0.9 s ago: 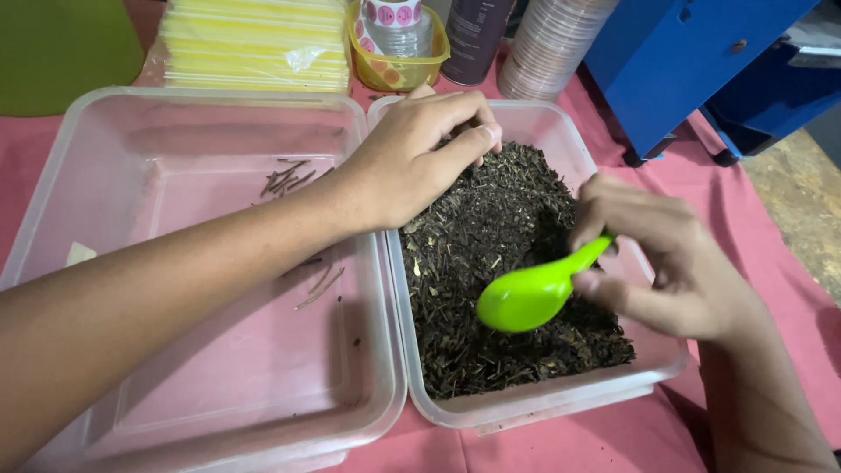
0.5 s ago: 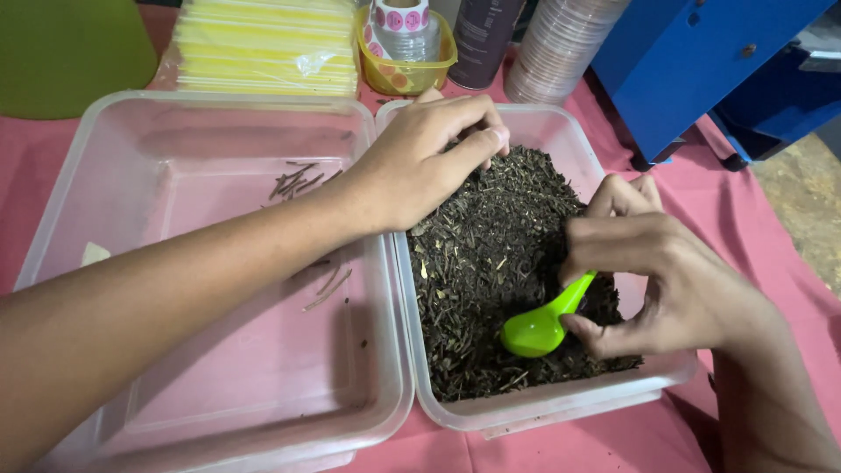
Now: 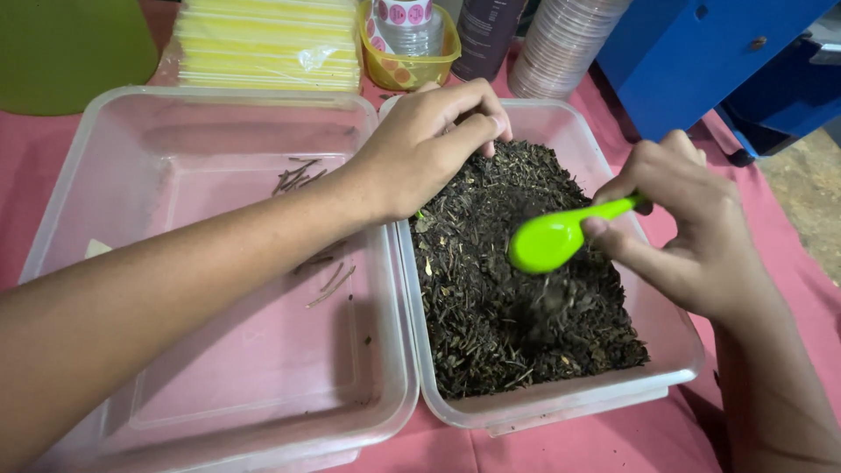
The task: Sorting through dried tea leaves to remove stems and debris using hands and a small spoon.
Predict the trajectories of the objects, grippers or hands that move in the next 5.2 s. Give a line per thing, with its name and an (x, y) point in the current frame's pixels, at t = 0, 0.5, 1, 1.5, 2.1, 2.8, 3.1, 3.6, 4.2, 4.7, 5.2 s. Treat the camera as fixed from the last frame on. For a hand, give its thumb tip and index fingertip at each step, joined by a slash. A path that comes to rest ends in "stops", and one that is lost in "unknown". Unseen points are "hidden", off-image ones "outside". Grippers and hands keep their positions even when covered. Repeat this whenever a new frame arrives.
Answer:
green plastic spoon: (568, 233) (568, 240) (560, 323) (561, 249) (581, 202) (515, 285) (530, 241) (539, 224) (511, 276) (586, 159) (567, 186)
left hand: (502, 121)/(505, 147) (501, 128)/(501, 145) (502, 152)/(507, 151) (501, 152)/(505, 154) (499, 153)/(503, 152) (502, 150)/(502, 154) (502, 142)/(500, 149) (503, 133)/(501, 150) (493, 103)/(500, 145) (493, 106)/(501, 149) (506, 148)/(504, 148)
right hand: (587, 220)/(601, 217) (598, 221)/(604, 219) (574, 314)/(581, 308) (576, 250)/(597, 223) (616, 188)/(620, 182) (537, 298)/(549, 278) (550, 251)/(569, 239) (576, 227)/(577, 217) (542, 269)/(551, 266) (634, 167)/(631, 153) (590, 196)/(585, 193)

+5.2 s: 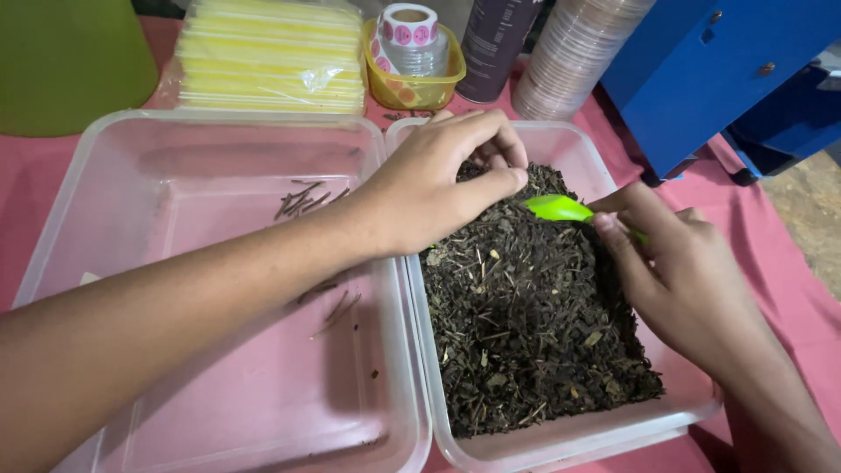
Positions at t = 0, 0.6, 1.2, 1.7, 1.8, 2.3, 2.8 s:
green plastic spoon: (578, 213) (576, 200) (603, 204) (586, 234) (583, 236) (585, 242) (580, 214)
left hand: (520, 177)/(517, 176) (517, 177)/(515, 177) (516, 192)/(520, 167) (518, 199)/(522, 170) stops
right hand: (603, 223)/(597, 220) (613, 211)/(602, 205) (631, 214)/(646, 226) (606, 239)/(633, 263) (598, 242)/(631, 267) (597, 233)/(624, 272) (627, 209)/(609, 212)

